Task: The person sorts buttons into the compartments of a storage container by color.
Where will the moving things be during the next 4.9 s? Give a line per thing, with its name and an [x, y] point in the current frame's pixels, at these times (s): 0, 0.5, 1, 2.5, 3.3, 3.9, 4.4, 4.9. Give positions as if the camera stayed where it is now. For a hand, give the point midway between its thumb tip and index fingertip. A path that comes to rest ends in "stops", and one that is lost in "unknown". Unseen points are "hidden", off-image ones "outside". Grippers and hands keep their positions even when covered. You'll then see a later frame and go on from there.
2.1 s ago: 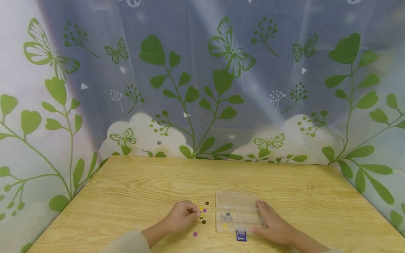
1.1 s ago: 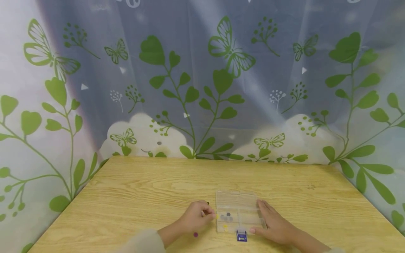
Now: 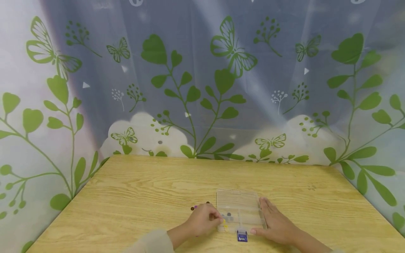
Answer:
left hand: [222, 217] [222, 218] [217, 213] [201, 203] stops

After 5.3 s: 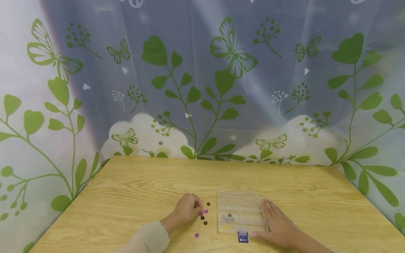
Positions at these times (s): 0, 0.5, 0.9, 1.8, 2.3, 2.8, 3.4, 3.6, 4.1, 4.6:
yellow button: hidden [204, 210] [208, 213] [217, 217] [220, 219] [226, 224] [229, 226] stops
left hand: [203, 207] [204, 206] [205, 208] [214, 213] [218, 215] [223, 217] [228, 219] [229, 220] [225, 214] [217, 212]

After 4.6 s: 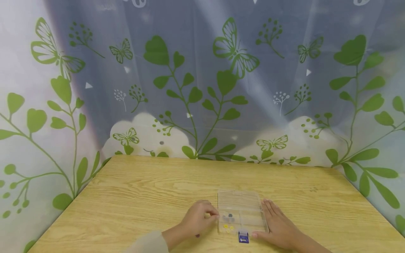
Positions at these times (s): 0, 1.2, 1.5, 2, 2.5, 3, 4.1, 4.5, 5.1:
left hand: [218, 212] [205, 211] [201, 208] [195, 204] stops

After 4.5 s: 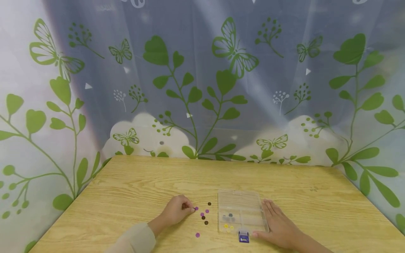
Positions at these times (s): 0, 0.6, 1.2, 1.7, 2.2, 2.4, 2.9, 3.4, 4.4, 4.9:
dark brown button: [194, 209] [194, 209] [196, 208] [198, 207] [200, 207] [202, 206] [208, 206] [213, 206] [222, 208] [228, 209]
left hand: [194, 206] [194, 205] [195, 204] [198, 203] [199, 203] [201, 202] [207, 202] [212, 202] [220, 204] [225, 206]

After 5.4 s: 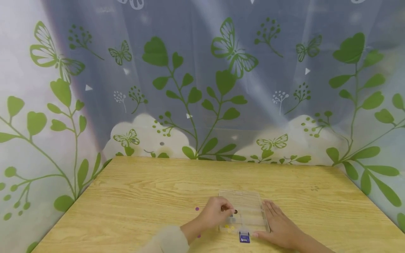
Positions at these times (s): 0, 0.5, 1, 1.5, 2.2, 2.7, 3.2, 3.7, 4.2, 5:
dark brown button: [235, 212] [244, 212] [249, 212] [252, 217] stops
left hand: [233, 208] [241, 208] [245, 209] [248, 212] [250, 211] [248, 209] [244, 207] [236, 206] [229, 202] [218, 196]

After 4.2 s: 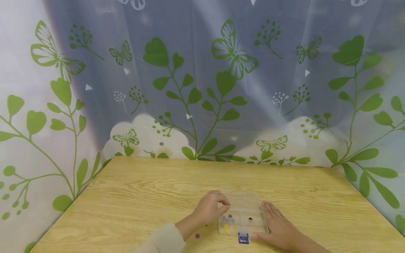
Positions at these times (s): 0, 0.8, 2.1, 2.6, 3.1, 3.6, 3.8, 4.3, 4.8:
left hand: [228, 203] [217, 197] [209, 199] [209, 201] [209, 201] [209, 201] [209, 201] [208, 199] [207, 197]

